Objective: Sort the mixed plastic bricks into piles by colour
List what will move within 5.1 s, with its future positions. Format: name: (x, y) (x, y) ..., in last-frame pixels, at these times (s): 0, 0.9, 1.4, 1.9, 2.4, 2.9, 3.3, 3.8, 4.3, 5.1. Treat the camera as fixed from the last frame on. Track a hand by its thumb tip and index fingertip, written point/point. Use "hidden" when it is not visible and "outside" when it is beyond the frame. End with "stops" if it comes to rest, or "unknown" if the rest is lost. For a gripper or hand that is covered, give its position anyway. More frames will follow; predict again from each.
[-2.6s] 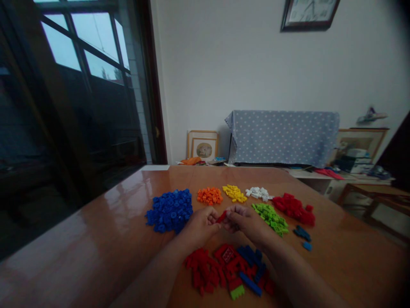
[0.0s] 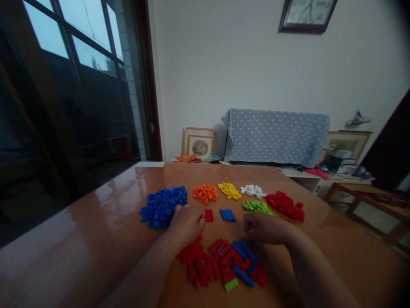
row of blue bricks: (227, 215) (227, 215) (227, 215) (224, 216) (224, 213) (224, 209) (223, 207) (227, 210) stops
left hand: (202, 219)/(201, 224) (205, 220)/(203, 223) (203, 218)/(202, 220) (203, 217)/(202, 220) (202, 218)/(200, 220) (198, 214)/(198, 217) (196, 215)/(195, 217) (194, 216)/(195, 217) (193, 213)/(194, 215) (192, 217)/(196, 217)
right hand: (252, 236)/(247, 233) (240, 209)/(239, 213) (241, 212)/(240, 216) (226, 211)/(232, 210) (224, 214)/(232, 214) unknown

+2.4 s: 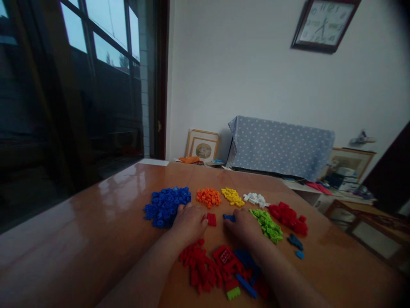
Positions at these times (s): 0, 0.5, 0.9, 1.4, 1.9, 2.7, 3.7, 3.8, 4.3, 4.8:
long blue brick: (241, 258) (241, 258) (241, 258) (241, 258) (241, 258) (241, 258) (241, 258) (242, 259) (246, 234) (239, 210)
left hand: (206, 220)/(205, 222) (203, 217)/(202, 219) (200, 217)/(199, 219) (198, 218)/(199, 219) (197, 215)/(198, 217) (197, 219)/(199, 220) (200, 219)/(199, 221) stops

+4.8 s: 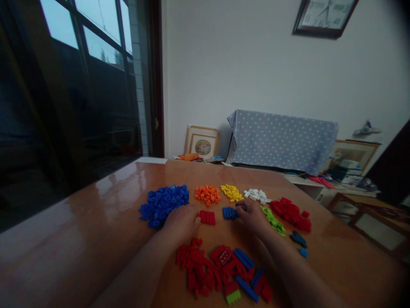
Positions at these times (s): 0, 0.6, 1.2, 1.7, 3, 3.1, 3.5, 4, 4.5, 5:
red brick: hidden hidden (226, 254) (224, 256) (201, 215) (202, 215) (202, 216) hidden hidden hidden
red brick: hidden hidden hidden hidden hidden hidden (224, 257) (224, 257) (222, 228) (203, 214)
left hand: (199, 217)/(197, 220) (199, 219)/(197, 222) (197, 220)/(198, 224) (196, 221)/(199, 225) (203, 213)/(204, 214) (203, 213)/(204, 216) (200, 210)/(204, 209) (207, 219)/(209, 222) (219, 226)/(218, 232) (204, 218)/(206, 218)
right hand: (239, 208)/(236, 207) (240, 208)/(238, 208) (233, 240)/(232, 239) (229, 254)/(225, 251) (230, 222)/(229, 226) (230, 222)/(230, 226) (233, 232)/(231, 233) (236, 254)/(230, 252) (230, 234)/(228, 233) (227, 229)/(224, 219)

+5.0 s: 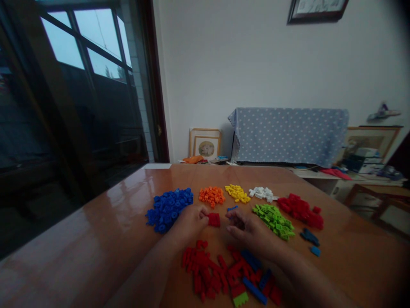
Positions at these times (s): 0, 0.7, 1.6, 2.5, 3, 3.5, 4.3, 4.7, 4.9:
red brick: (222, 262) (222, 262) (223, 264) (227, 223) (213, 211) (206, 217) hidden hidden hidden
red brick: hidden hidden hidden hidden hidden hidden (231, 258) (233, 248) (227, 226)
left hand: (207, 220)/(210, 220) (204, 220)/(206, 221) (202, 215)/(203, 218) (217, 223)/(218, 224) (211, 218)/(214, 218) (204, 221)/(207, 223) (203, 219)/(205, 219) (207, 220)/(209, 221) (222, 234)/(224, 228)
right hand: (231, 230)/(227, 220) (232, 225)/(229, 223) (225, 256)/(231, 257) (227, 216)/(232, 224) (228, 213)/(229, 222) (229, 213)/(231, 222) (235, 250)/(236, 248) (239, 248)/(238, 247) (229, 228)/(232, 231)

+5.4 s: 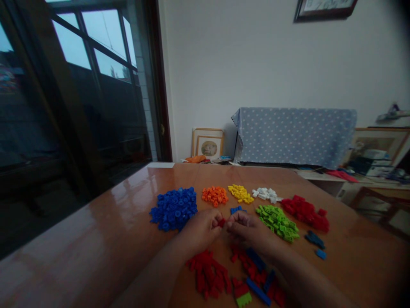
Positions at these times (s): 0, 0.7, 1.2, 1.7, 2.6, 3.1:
red brick: (222, 222) (212, 227) stops
red brick: hidden hidden hidden hidden (220, 251) (218, 236)
left hand: (219, 231)/(222, 227) (203, 227)/(204, 227) (205, 225)/(205, 225) (199, 227)/(201, 230) (198, 229)/(200, 232) (211, 242)/(216, 238)
right hand: (228, 223)/(232, 227) (230, 223)/(233, 228) (237, 223)/(241, 229) (246, 247)/(246, 249) (230, 256)/(232, 254) (229, 242)/(228, 242)

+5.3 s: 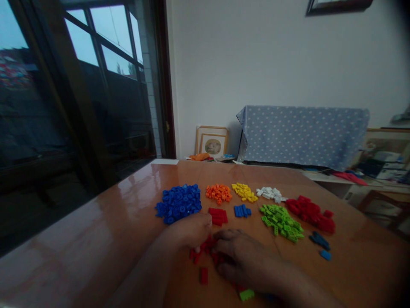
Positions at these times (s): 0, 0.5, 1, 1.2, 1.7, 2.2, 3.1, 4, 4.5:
bunch of red bricks: (217, 255) (233, 255) (235, 257) stops
red brick: hidden (222, 238) (222, 238) (222, 235) (222, 224) (212, 208) (218, 209) stops
left hand: (214, 232)/(211, 236) (207, 226)/(206, 232) (207, 230)/(209, 233) (206, 227)/(210, 227) (219, 228)/(221, 225) (206, 210)/(208, 210) (212, 215)/(216, 216) (211, 215)/(213, 216) (211, 210)/(212, 210)
right hand: (224, 269)/(214, 261) (242, 240)/(238, 244) (232, 243)/(235, 244) (233, 238)/(234, 240) (233, 230)/(235, 234) (235, 223)/(234, 225) (239, 226)/(236, 228) (240, 225)/(239, 231) (240, 224)/(240, 229)

